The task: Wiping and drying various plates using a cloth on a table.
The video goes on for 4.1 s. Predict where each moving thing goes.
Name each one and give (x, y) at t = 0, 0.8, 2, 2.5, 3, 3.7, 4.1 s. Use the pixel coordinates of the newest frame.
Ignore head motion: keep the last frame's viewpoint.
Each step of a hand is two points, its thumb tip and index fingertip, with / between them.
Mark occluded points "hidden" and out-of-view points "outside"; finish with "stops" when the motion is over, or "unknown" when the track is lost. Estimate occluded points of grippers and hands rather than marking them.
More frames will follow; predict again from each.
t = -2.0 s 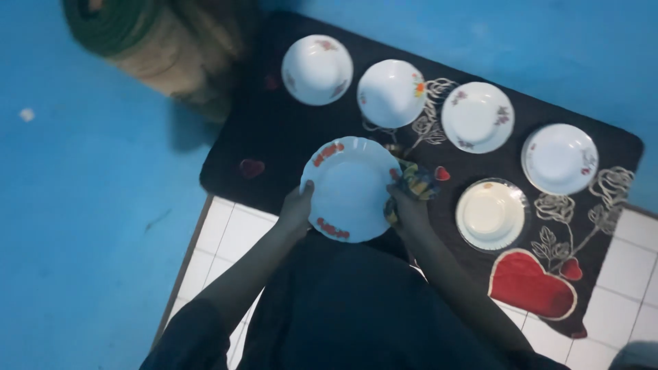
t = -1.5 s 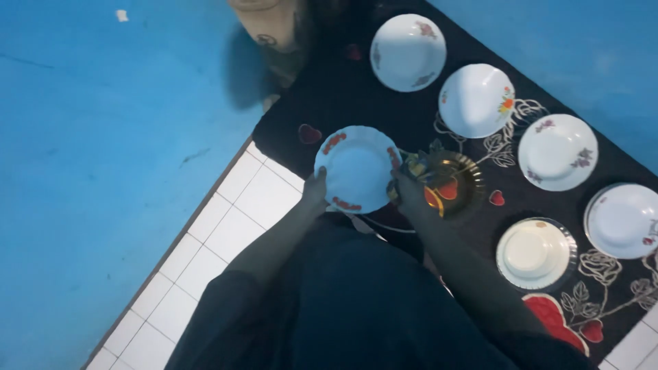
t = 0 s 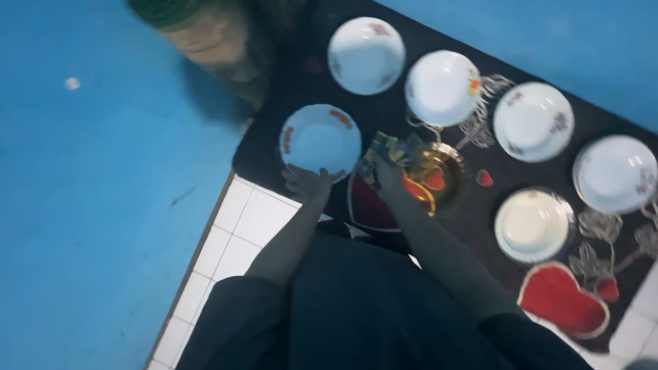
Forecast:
white scalloped plate with red flowers: (320, 144) (323, 161) stops
blue and yellow plaid cloth: (383, 154) (524, 269) (527, 267) (534, 264) (598, 277) (468, 225) (410, 198)
clear fluted glass plate: (534, 225) (534, 225) (525, 236) (535, 234) (529, 233) (467, 204) (447, 190)
left hand: (323, 167)/(290, 166) (464, 215)/(462, 203) (469, 214)/(473, 206) (479, 215)/(480, 204) (469, 207)/(473, 202) (389, 180)/(417, 177) (377, 164)/(412, 170)
right hand: (375, 154)/(377, 152) (514, 265)/(516, 262) (526, 269)/(521, 266) (535, 269)/(531, 265) (569, 279)/(562, 273) (441, 264)/(451, 219) (373, 224)/(385, 191)

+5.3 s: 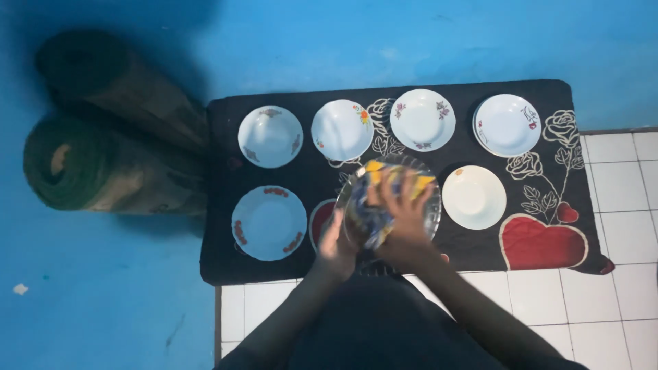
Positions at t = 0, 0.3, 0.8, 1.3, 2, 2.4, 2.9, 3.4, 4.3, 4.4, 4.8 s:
blue and yellow plaid cloth: (386, 197) (389, 232) (397, 213) (431, 182) (414, 194) (435, 188) (407, 213) (407, 204) (418, 210) (436, 186) (396, 202)
clear fluted glass plate: (389, 214) (381, 206) (410, 195) (431, 201) (424, 194) (415, 191) (411, 187) (422, 191) (408, 190) (412, 200) (410, 186)
left hand: (331, 210)/(357, 196) (326, 205)/(357, 190) (353, 196)/(386, 182) (381, 197)/(400, 187) (375, 192)/(399, 184) (365, 186)/(388, 176) (357, 187)/(386, 174) (369, 192)/(402, 186) (365, 194)/(384, 176) (367, 195)/(384, 181) (356, 187)/(382, 176)
right hand: (362, 233)/(367, 184) (401, 275)/(374, 231) (397, 258)/(380, 213) (416, 216)/(413, 178) (406, 227)/(398, 188) (441, 229)/(416, 188) (427, 263)/(395, 219) (404, 249)/(388, 208) (447, 246)/(410, 218) (446, 223)/(420, 190) (396, 244)/(382, 204)

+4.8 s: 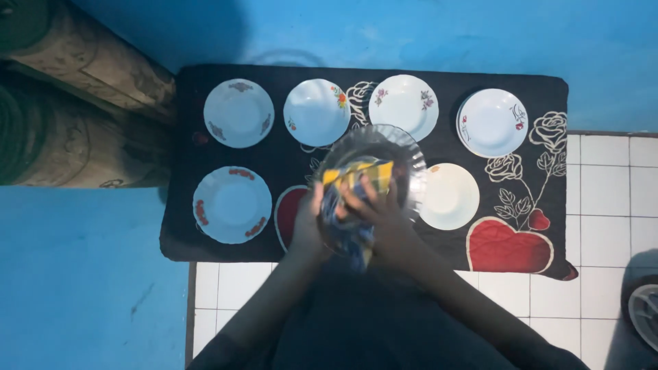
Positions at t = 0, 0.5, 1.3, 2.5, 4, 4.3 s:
blue and yellow plaid cloth: (356, 203) (391, 186) (380, 212) (402, 223) (368, 219) (379, 193)
clear fluted glass plate: (371, 188) (377, 214) (388, 226) (363, 240) (350, 196) (384, 212)
left hand: (312, 184)/(344, 174) (328, 200)/(356, 191) (326, 218)/(355, 208) (307, 232)/(339, 214) (293, 189)/(327, 176) (325, 200)/(354, 192)
right hand: (351, 247)/(338, 206) (366, 225)/(370, 175) (355, 250)/(355, 210) (383, 259)/(376, 215) (368, 259)/(354, 227) (358, 234)/(355, 189)

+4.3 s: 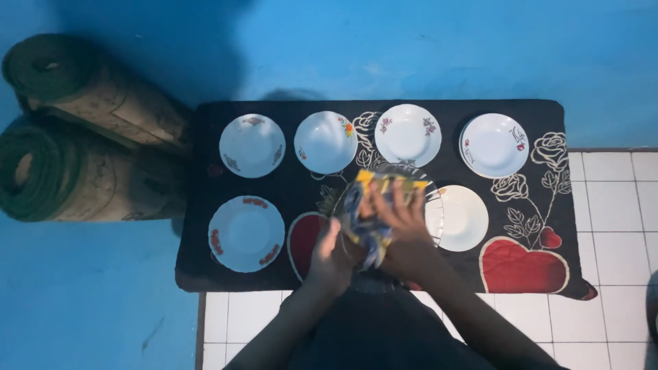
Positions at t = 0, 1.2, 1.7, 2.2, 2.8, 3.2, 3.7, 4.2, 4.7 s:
blue and yellow plaid cloth: (382, 208) (359, 247) (351, 239) (385, 206) (396, 204) (362, 246) (356, 230) (396, 198) (406, 207)
clear fluted glass plate: (388, 226) (370, 219) (362, 211) (378, 232) (378, 228) (361, 215) (375, 221) stops
left hand: (330, 217)/(358, 208) (315, 212)/(344, 198) (307, 207)/(338, 196) (325, 227)/(353, 213) (329, 219)/(355, 209) (302, 212)/(334, 197) (316, 220)/(351, 214) (322, 218)/(351, 207) (319, 219)/(348, 202)
right hand: (364, 249)/(359, 206) (354, 289)/(337, 246) (345, 283)/(332, 241) (364, 238)/(362, 194) (384, 240)/(371, 198) (377, 293)/(349, 257) (347, 264)/(337, 231) (385, 235)/(374, 198) (397, 253)/(380, 204)

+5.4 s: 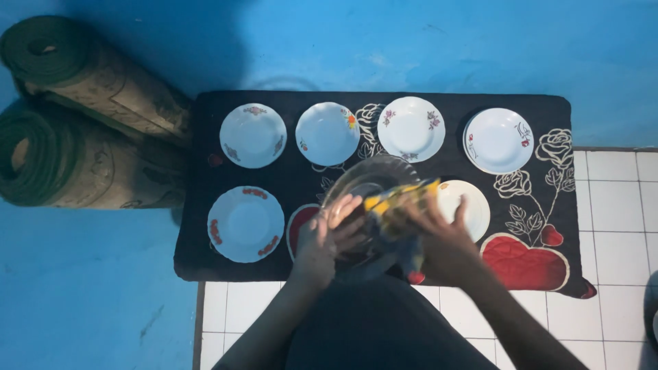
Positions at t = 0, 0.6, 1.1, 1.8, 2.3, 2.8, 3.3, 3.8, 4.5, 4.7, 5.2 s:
blue and yellow plaid cloth: (401, 216) (369, 251) (361, 269) (364, 283) (361, 254) (390, 221) (406, 220) (382, 240) (376, 233) (408, 196) (388, 186)
clear fluted glass plate: (371, 218) (355, 220) (368, 236) (375, 251) (375, 242) (380, 247) (372, 238) (365, 219) (362, 202) (373, 215) (381, 213)
left hand: (314, 213)/(346, 197) (299, 219)/(328, 199) (314, 233)/(343, 214) (323, 254)/(348, 232) (317, 248)/(350, 229) (326, 245)/(354, 230) (322, 236)/(348, 215) (319, 223)/(342, 199) (315, 202)/(338, 185) (329, 211)/(350, 196) (335, 211)/(355, 196)
right hand: (407, 262)/(389, 218) (389, 294)/(351, 260) (367, 315)/(343, 277) (360, 326)/(345, 285) (339, 298)/(345, 243) (363, 256)/(371, 210) (400, 275)/(385, 220) (381, 288)/(361, 244) (380, 280)/(359, 238) (393, 235)/(392, 189) (363, 228)/(363, 181)

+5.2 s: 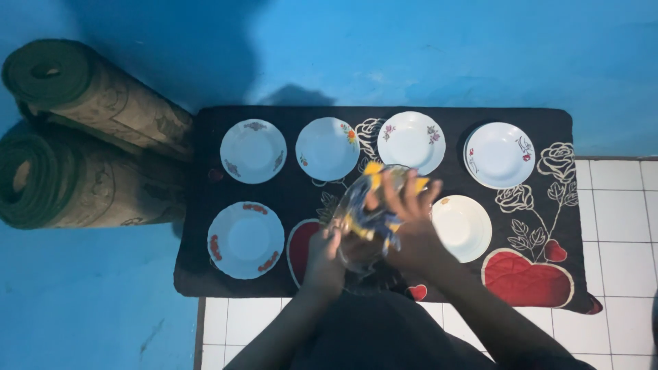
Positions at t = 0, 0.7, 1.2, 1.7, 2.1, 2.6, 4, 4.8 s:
blue and yellow plaid cloth: (386, 202) (403, 203) (369, 249) (387, 242) (393, 210) (391, 238) (383, 262) (391, 262)
clear fluted glass plate: (379, 230) (388, 241) (376, 227) (362, 220) (395, 242) (356, 222) (347, 252) (350, 278)
left hand: (333, 228)/(353, 212) (340, 237)/(368, 221) (325, 235)/(349, 217) (310, 224)/(336, 203) (346, 242)/(370, 232) (308, 227)/(327, 206) (298, 246)/(321, 228) (311, 275)/(327, 252)
right hand: (362, 244)/(361, 199) (373, 237)/(387, 191) (355, 293)/(342, 246) (379, 282)/(379, 228) (358, 243)/(386, 193) (384, 296)/(366, 241) (383, 312)/(365, 271) (397, 314)/(386, 269)

